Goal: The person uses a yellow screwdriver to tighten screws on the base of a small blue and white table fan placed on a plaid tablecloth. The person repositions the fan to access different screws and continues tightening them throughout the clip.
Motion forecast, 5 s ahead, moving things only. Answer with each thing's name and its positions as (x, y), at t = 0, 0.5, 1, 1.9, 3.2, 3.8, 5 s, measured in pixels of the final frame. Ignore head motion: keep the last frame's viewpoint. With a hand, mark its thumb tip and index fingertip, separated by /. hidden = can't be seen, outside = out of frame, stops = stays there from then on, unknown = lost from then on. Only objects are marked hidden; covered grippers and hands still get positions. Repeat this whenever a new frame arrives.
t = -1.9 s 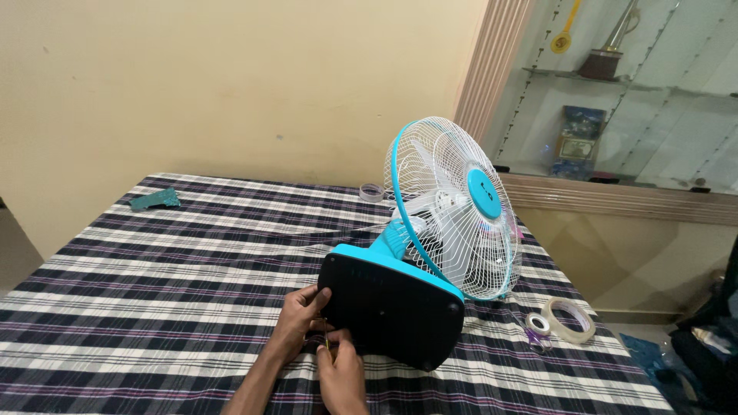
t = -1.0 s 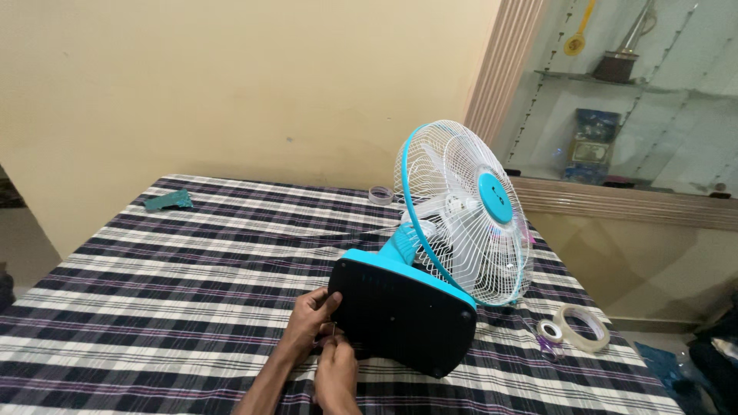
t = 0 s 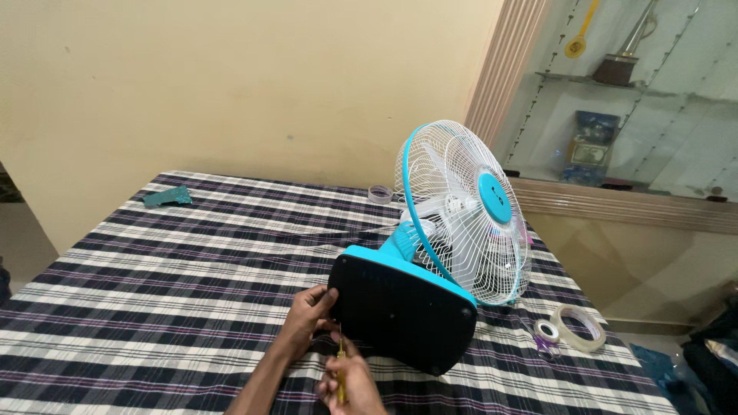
yellow screwdriver: (341, 371) (338, 359) (338, 358) (328, 357) (336, 353) (334, 349) (336, 345)
right hand: (333, 358)/(333, 337) (332, 361)/(321, 364) (329, 361)/(323, 364) (322, 353)/(316, 354) (327, 349)/(332, 354) (329, 345)/(320, 349) (335, 343)/(324, 351)

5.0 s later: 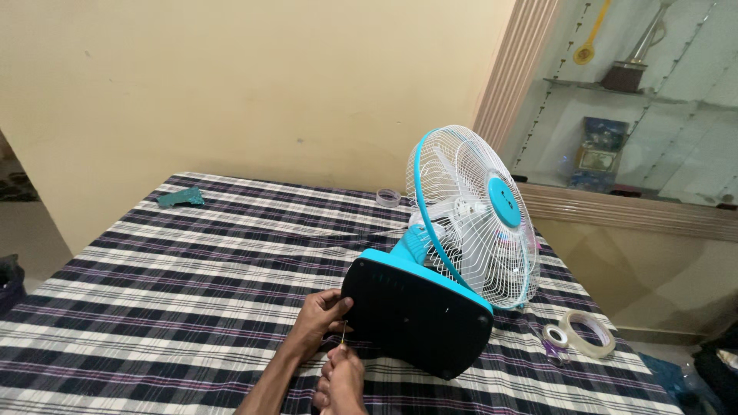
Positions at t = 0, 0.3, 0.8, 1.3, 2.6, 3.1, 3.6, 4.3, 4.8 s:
yellow screwdriver: (343, 349) (340, 348) (339, 356) (382, 378) (498, 404) (537, 374) (539, 362) (569, 352) (578, 360)
left hand: (351, 301)/(355, 304) (351, 299)/(354, 304) (347, 296)/(353, 301) (343, 293)/(349, 309) (352, 281)/(346, 276) outside/(475, 407) (516, 346)/(508, 325) (492, 317)/(469, 293) (487, 320)/(458, 293)
right hand: (342, 346)/(331, 355) (347, 346)/(331, 354) (348, 344)/(332, 355) (375, 381)/(372, 368) (478, 408)/(474, 394) (506, 375)/(511, 362) (517, 366)/(520, 358) (543, 356)/(546, 351) (581, 303)/(567, 312)

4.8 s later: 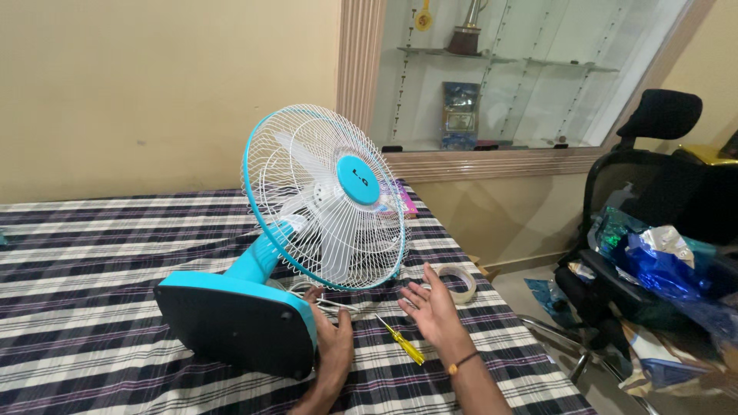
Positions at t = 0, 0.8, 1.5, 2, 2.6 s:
left hand: (346, 307)/(314, 288) (344, 304)/(320, 284) (288, 284)/(268, 273) (289, 283)/(274, 274) (288, 283)/(277, 277)
right hand: (428, 267)/(425, 276) (398, 259)/(382, 266) (380, 267)/(368, 275) (380, 270)/(363, 284) (394, 274)/(375, 290)

